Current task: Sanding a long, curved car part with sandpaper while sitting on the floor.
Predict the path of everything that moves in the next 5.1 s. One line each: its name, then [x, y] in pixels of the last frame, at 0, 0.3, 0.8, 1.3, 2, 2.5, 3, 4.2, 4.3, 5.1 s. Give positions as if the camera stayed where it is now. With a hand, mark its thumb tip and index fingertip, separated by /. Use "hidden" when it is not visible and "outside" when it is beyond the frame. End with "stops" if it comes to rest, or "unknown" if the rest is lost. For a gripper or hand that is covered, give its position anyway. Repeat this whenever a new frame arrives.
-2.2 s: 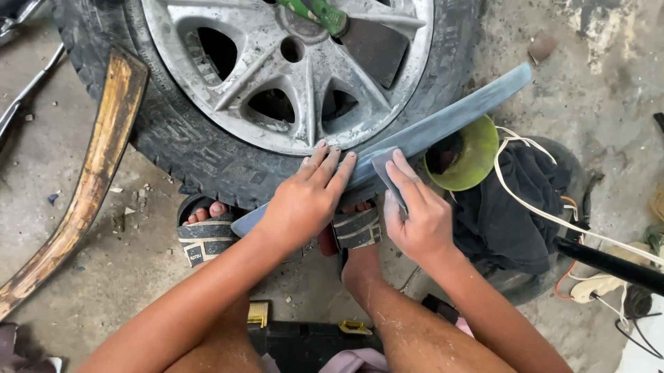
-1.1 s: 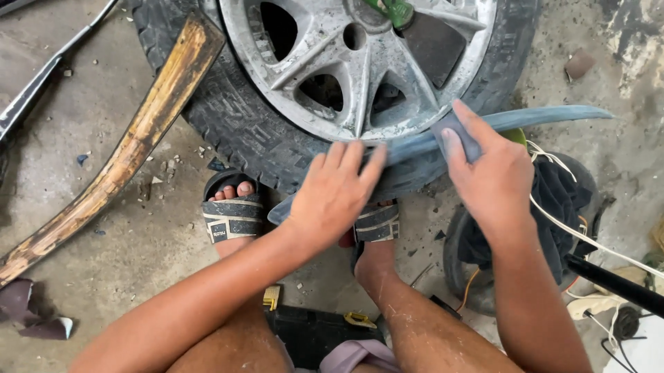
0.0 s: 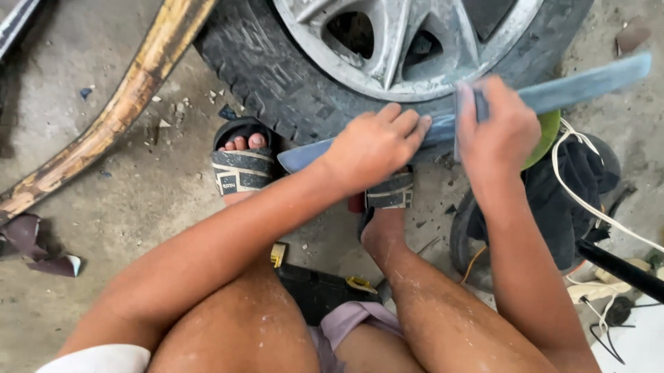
long curved blue-gray car trim: [451, 122] [448, 130] [458, 126] [463, 130] [461, 120] [463, 120] [461, 122] [463, 121] [465, 123] [451, 103]
folded gray sandpaper: [470, 114] [476, 105] [473, 121] [492, 98] [473, 117] [527, 78] [497, 108] [486, 110] [491, 102] [456, 121]
left hand: [410, 138]/[423, 114] [409, 141]/[424, 117] [407, 142]/[429, 116] [408, 144]/[432, 122] [407, 141]/[434, 118] [400, 151]/[426, 127] [395, 147]/[422, 126] [399, 152]/[427, 122] [405, 148]/[429, 122] [406, 143]/[417, 113]
right hand: [465, 89]/[472, 89] [465, 82]/[473, 88] [471, 93]/[476, 97] [484, 77]/[490, 84] [485, 88]/[484, 92] [512, 66]/[517, 72] [500, 86]/[500, 90] [484, 83]/[488, 92] [490, 74]/[494, 86] [461, 86]/[470, 97]

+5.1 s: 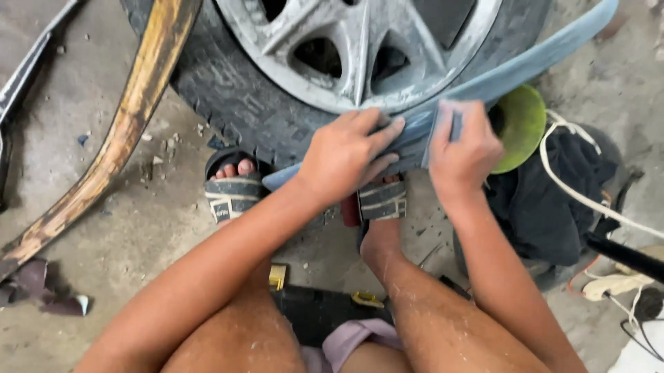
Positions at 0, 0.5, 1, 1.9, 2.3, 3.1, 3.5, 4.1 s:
long curved blue-gray car trim: [436, 112] [437, 117] [447, 118] [439, 136] [436, 127] stops
folded gray sandpaper: [444, 128] [460, 101] [524, 44] [479, 140] [472, 139] [477, 127] [432, 144] [475, 137]
left hand: [395, 154]/[402, 124] [389, 155]/[403, 122] [391, 161]/[408, 127] [359, 202]/[367, 161] [372, 161]/[370, 124] [371, 154]/[370, 115] [375, 156]/[376, 117] [373, 156]/[375, 117]
right hand: [445, 93]/[455, 103] [454, 77]/[458, 76] [522, 22]/[526, 24] [466, 127]/[477, 109] [460, 133]/[455, 112] [468, 117]/[479, 93] [428, 140]/[424, 118] [464, 136]/[453, 115]

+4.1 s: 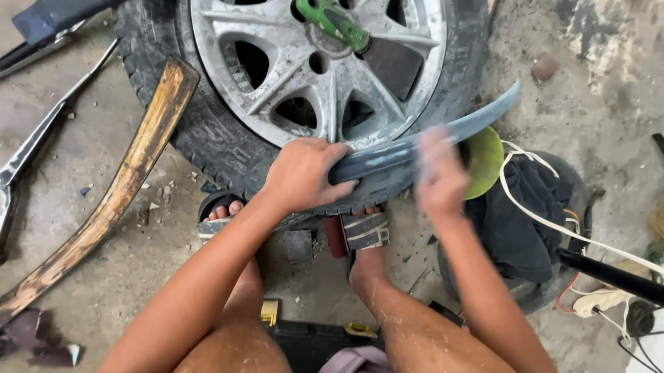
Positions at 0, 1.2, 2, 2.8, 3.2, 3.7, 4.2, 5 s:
folded gray sandpaper: [426, 161] [424, 159] [453, 158] [388, 178] [423, 155] [397, 172] [394, 182] [425, 155]
right hand: [418, 160]/[406, 145] [422, 135]/[436, 131] [456, 155]/[455, 148] [392, 174]/[393, 151] [417, 153]/[417, 134] [404, 168]/[404, 148] [407, 172]/[408, 149] [420, 156]/[419, 132]

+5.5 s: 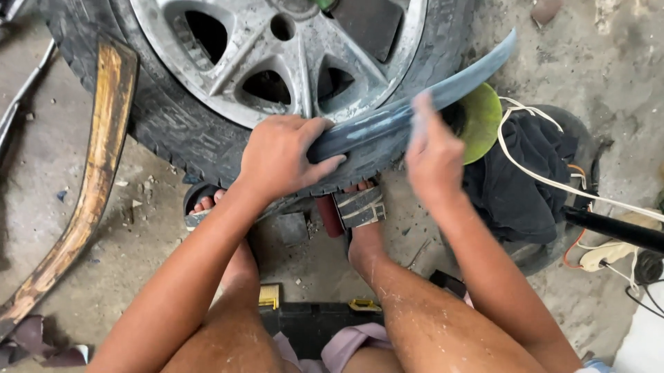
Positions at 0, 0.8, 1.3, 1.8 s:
folded gray sandpaper: [417, 126] [399, 132] [387, 138] [403, 133]
right hand: [404, 125]/[403, 101] [398, 135]/[397, 112] [395, 136]/[395, 110] [406, 137]/[414, 106]

